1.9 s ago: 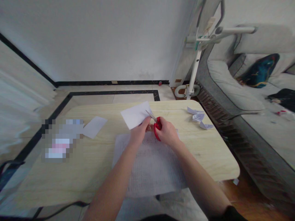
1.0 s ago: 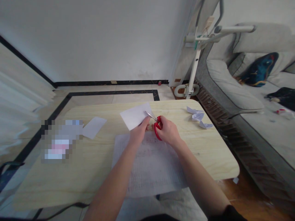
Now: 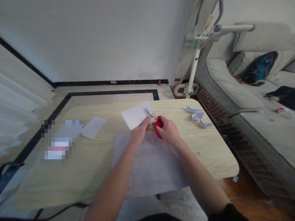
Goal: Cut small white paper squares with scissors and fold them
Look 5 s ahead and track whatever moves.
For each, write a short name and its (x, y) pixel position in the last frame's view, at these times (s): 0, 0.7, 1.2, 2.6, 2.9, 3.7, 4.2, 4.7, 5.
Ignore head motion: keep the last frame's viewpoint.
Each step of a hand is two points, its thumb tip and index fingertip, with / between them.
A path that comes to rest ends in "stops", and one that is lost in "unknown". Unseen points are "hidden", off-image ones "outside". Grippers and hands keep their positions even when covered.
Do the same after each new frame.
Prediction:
red-handled scissors: (156, 121) (157, 121) (157, 121) (157, 123) (156, 123) (156, 123) (152, 127) stops
small white paper square: (136, 115) (137, 116) (137, 116) (138, 114) (137, 113) (132, 111) stops
left hand: (150, 117)/(150, 124) (151, 117)/(151, 123) (151, 117)/(151, 123) (150, 118)/(150, 122) (150, 118)/(150, 123) (139, 113)/(141, 119) (138, 113)/(140, 119) (141, 114)/(143, 119) (142, 115)/(145, 120)
right hand: (156, 124)/(157, 124) (156, 125)/(157, 123) (156, 124)/(156, 123) (151, 125)/(154, 130) (151, 123)/(154, 132) (151, 126)/(154, 131) (146, 130)/(150, 134) (147, 127)/(151, 133) (146, 130)/(150, 133)

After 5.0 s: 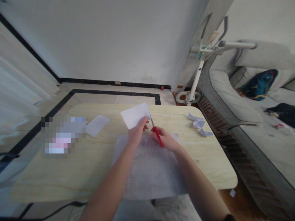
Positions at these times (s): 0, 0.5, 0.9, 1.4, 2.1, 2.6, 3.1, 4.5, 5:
left hand: (146, 117)/(148, 123) (147, 118)/(148, 124) (145, 117)/(147, 124) (146, 118)/(147, 125) (148, 119)/(148, 126) (148, 119)/(148, 126) (148, 119)/(149, 126) (150, 121)/(150, 128) (150, 122)/(150, 129)

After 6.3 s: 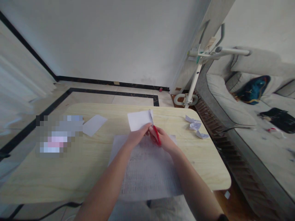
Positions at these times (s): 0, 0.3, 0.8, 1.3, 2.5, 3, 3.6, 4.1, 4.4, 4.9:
red-handled scissors: (154, 128) (155, 128) (155, 127) (156, 127) (157, 127) (157, 126) (158, 125) (159, 125) (173, 121) (168, 122)
thin white paper strip: hidden hidden hidden hidden hidden hidden hidden hidden (149, 114) (157, 122)
left hand: (149, 128)/(152, 129) (150, 128)/(152, 128) (150, 125)/(150, 132) (151, 125)/(148, 135) (151, 127)/(146, 138) (152, 127)/(146, 137) (144, 119)/(144, 120) (137, 116)/(137, 118) (136, 116)/(136, 119) (145, 119)/(143, 123)
right hand: (151, 127)/(149, 135) (150, 128)/(150, 135) (151, 127)/(150, 134) (151, 126)/(150, 134) (153, 126)/(152, 133) (153, 125)/(154, 133) (154, 124)/(154, 133) (154, 126)/(155, 132) (163, 120)/(165, 124) (159, 123)/(159, 124)

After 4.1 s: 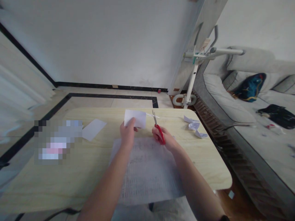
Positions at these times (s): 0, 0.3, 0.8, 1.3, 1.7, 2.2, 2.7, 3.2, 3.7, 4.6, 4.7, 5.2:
red-handled scissors: (157, 126) (171, 122) (166, 124) (165, 124) (164, 123) (156, 127) (156, 127) (156, 126) (165, 123) (167, 128) stops
small white paper square: (136, 118) (135, 119) (143, 122) (143, 122) (139, 119) (139, 119) (140, 119) (140, 121) (142, 123) (134, 120) stops
thin white paper strip: hidden (147, 116) (156, 124) (156, 126) (155, 132) stops
left hand: (135, 119)/(135, 120) (134, 119)/(135, 121) (143, 121)/(142, 126) (142, 120)/(141, 122) (138, 118)/(138, 121) (140, 119)/(139, 119) (142, 119)/(141, 119) (142, 120)/(140, 119) (141, 120)/(141, 119) (136, 120)/(136, 122) stops
right hand: (152, 128)/(154, 134) (161, 122)/(163, 126) (157, 124)/(158, 125) (156, 126)/(158, 128) (158, 124)/(158, 122) (153, 130)/(156, 128) (153, 130)/(156, 127) (156, 128)/(157, 127) (160, 121)/(158, 122) (167, 124)/(165, 137) (171, 126)/(166, 138) (170, 129)/(163, 132)

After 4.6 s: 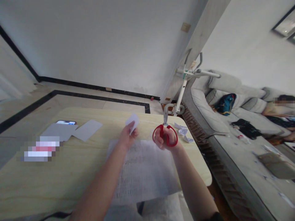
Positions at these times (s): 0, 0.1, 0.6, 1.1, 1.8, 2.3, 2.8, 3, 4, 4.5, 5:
red-handled scissors: (165, 129) (167, 130) (167, 129) (172, 125) (164, 124) stops
small white paper square: (132, 122) (133, 122) (133, 122) (132, 121) (131, 121) (131, 121) (131, 121) (133, 122) (144, 128) (148, 127) (149, 126)
thin white paper strip: (150, 134) (150, 134) (150, 134) (150, 134) (150, 134) (150, 134) (150, 134) (153, 124) hidden hidden hidden
left hand: (135, 122)/(134, 125) (135, 122)/(134, 124) (135, 122)/(134, 125) (134, 122)/(133, 124) (133, 122)/(132, 124) (134, 122)/(132, 124) (134, 122)/(132, 124) (133, 120)/(132, 121) (142, 126)/(143, 128) (146, 129)/(146, 128) (146, 127)/(145, 130)
right hand: (164, 127)/(160, 139) (166, 128)/(161, 139) (165, 131)/(159, 134) (168, 127)/(173, 130) (164, 125)/(168, 126) (154, 130)/(156, 127) (152, 133)/(152, 132) (153, 124)/(153, 126) (148, 126)/(146, 126) (151, 126)/(150, 128) (152, 125)/(150, 126)

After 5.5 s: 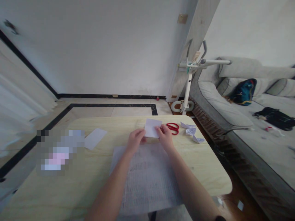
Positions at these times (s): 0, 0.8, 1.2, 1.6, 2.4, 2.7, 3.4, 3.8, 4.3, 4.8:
small white paper square: (153, 128) (148, 135) (148, 135) (148, 135) (147, 137) stops
left hand: (146, 131)/(147, 133) (140, 127)/(145, 130) (148, 132)/(149, 130) stops
right hand: (156, 127)/(156, 128) (153, 131)/(152, 130) (154, 129)/(151, 128) (151, 130)/(151, 133) (150, 131)/(149, 133) stops

